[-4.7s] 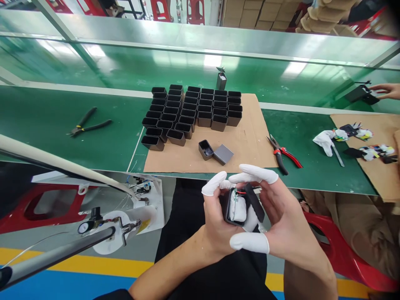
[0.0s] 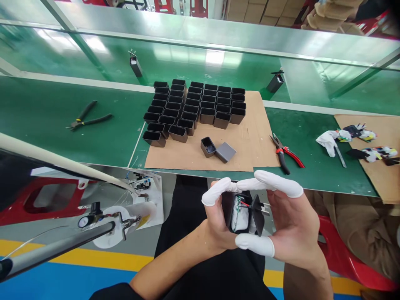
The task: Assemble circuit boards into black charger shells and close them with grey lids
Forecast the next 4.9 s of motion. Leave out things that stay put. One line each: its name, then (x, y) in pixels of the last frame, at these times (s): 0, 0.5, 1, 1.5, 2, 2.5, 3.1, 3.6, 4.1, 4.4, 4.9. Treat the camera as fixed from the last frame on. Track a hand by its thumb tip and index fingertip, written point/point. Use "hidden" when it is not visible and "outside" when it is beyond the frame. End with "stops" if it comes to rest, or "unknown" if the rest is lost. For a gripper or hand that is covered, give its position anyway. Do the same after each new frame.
dark grey charger shell: (236, 213) (239, 209) (253, 204) (257, 221) (254, 222) (237, 212) (233, 185) (238, 183) (239, 186) (242, 188) (246, 190)
circuit board with black plug cap: (242, 214) (245, 210) (259, 205) (263, 221) (259, 222) (238, 192) (233, 170) hidden hidden hidden hidden
left hand: (248, 231)/(225, 184) (263, 218)/(230, 180) (260, 229)/(232, 181) (264, 251)/(244, 193) (261, 252)/(240, 197) (233, 236)/(236, 186) (233, 189)/(218, 181) (238, 189)/(221, 183) (246, 200)/(225, 176) (246, 197)/(233, 184) (249, 201)/(231, 183)
right hand: (237, 241)/(263, 177) (239, 228)/(267, 181) (251, 225)/(286, 168) (253, 240)/(294, 180) (250, 252)/(293, 184) (244, 233)/(261, 176) (245, 187)/(246, 172) (248, 190)/(243, 171) (253, 186)/(245, 170) (250, 170)/(240, 171) (250, 177)/(242, 173)

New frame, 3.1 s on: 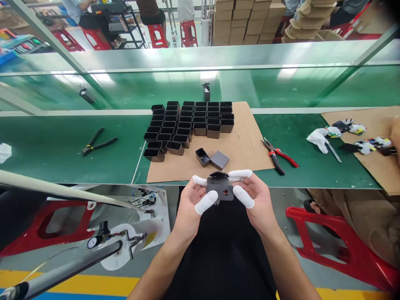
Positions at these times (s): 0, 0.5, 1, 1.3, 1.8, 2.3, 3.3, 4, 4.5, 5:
dark grey charger shell: (220, 189) (223, 187) (224, 189) (227, 191) (231, 192) (231, 193) (233, 191) (233, 190) (247, 192) (244, 195)
left hand: (217, 192)/(208, 187) (221, 192)/(210, 188) (229, 200)/(213, 182) (229, 197)/(221, 189) (229, 200)/(220, 188) (234, 201)/(220, 192) (229, 198)/(220, 187) (231, 190)/(225, 187) (243, 204)/(229, 201) (236, 195)/(228, 189)
right hand: (230, 189)/(231, 177) (232, 192)/(229, 176) (236, 188)/(230, 175) (231, 174)/(226, 176) (233, 180)/(228, 177) (233, 178)/(230, 180) (234, 182)/(235, 177) (235, 172)/(233, 177) (251, 167)/(248, 187) (248, 182)/(245, 182)

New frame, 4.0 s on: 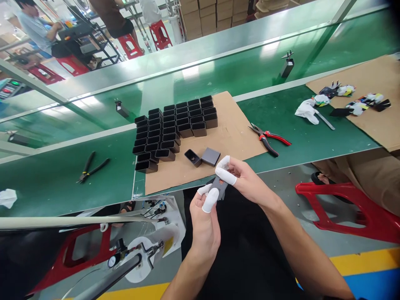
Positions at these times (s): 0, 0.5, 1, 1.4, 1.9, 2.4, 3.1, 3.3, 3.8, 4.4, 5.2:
dark grey charger shell: (218, 187) (230, 187) (228, 190) (232, 155) (232, 158) (230, 161) (229, 160) (256, 133) (224, 149) (231, 149) (230, 154)
left hand: (215, 189)/(212, 185) (225, 201)/(217, 199) (218, 193)/(214, 188) (230, 162)/(229, 162) (238, 167)/(228, 148) (231, 170)/(232, 154) (232, 173)/(231, 155) (216, 179)/(210, 171) (166, 165)/(169, 168) (170, 162)/(172, 168) (171, 162)/(173, 167)
right hand: (215, 170)/(217, 174) (227, 162)/(231, 181) (227, 178)/(227, 177) (240, 160)/(239, 143) (233, 152)/(236, 148) (233, 157)/(230, 151) (232, 162)/(229, 156) (254, 144)/(261, 131) (224, 150)/(230, 145) (238, 150)/(231, 144) (227, 158)/(225, 153)

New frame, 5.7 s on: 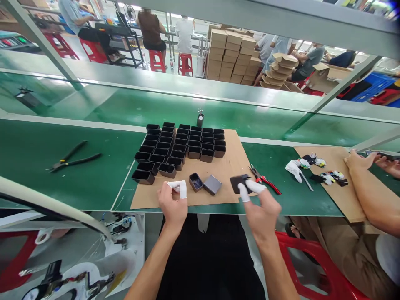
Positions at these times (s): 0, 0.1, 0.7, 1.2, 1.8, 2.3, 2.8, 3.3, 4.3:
dark grey charger shell: (240, 183) (233, 186) (232, 188) (232, 191) (263, 190) (259, 191) (233, 187) (237, 187) (242, 191)
right hand: (241, 188)/(244, 185) (234, 189)/(234, 189) (231, 195)/(231, 191) (228, 199)/(231, 194) (260, 200)/(259, 190) (260, 200)/(256, 189) (235, 191)/(235, 189) (238, 189)/(241, 187) (242, 195)/(247, 191)

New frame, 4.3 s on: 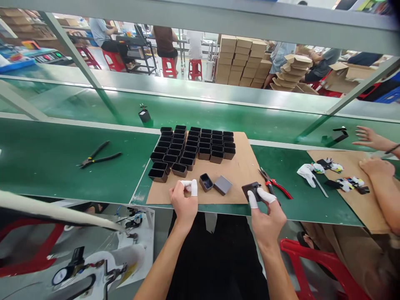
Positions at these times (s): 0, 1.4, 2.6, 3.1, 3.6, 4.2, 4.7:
dark grey charger shell: (252, 192) (269, 199) (273, 239) (264, 237) (252, 228) (250, 218) (242, 201)
left hand: (193, 182)/(192, 190) (198, 180)/(197, 187) (303, 286)/(262, 208) (283, 271)/(257, 210) (255, 248)/(250, 206) (249, 233)/(251, 203) (245, 207)/(244, 189)
right hand: (252, 195)/(257, 192) (267, 202)/(269, 194) (286, 251)/(260, 242) (275, 234)/(248, 234) (263, 215)/(247, 210) (252, 204)/(236, 204) (246, 191)/(234, 189)

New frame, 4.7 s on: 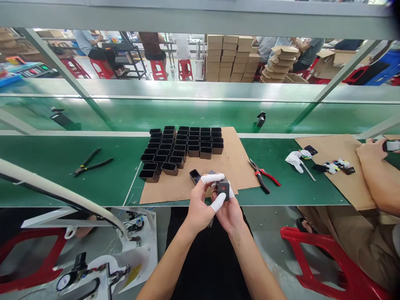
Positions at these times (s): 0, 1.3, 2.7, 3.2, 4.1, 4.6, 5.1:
dark grey charger shell: (222, 191) (222, 185) (210, 206) (222, 232) (195, 230) (190, 245) (189, 239)
circuit board with black plug cap: hidden hidden (222, 199) (224, 216) (203, 226) (202, 239) (199, 233)
red-handled needle-nose pliers: (259, 172) (259, 172) (259, 172) (259, 172) (274, 205) (251, 252) (238, 247)
left hand: (223, 195)/(221, 179) (214, 181)/(213, 177) (206, 208)/(202, 195) (219, 240)/(224, 217) (208, 249)/(204, 223) (193, 256)/(201, 234) (182, 245)/(189, 239)
right hand: (227, 181)/(217, 181) (225, 185)/(233, 183) (229, 193)/(222, 189) (244, 183)/(240, 179) (277, 215)/(278, 220) (260, 271)/(255, 269) (245, 268)/(248, 261)

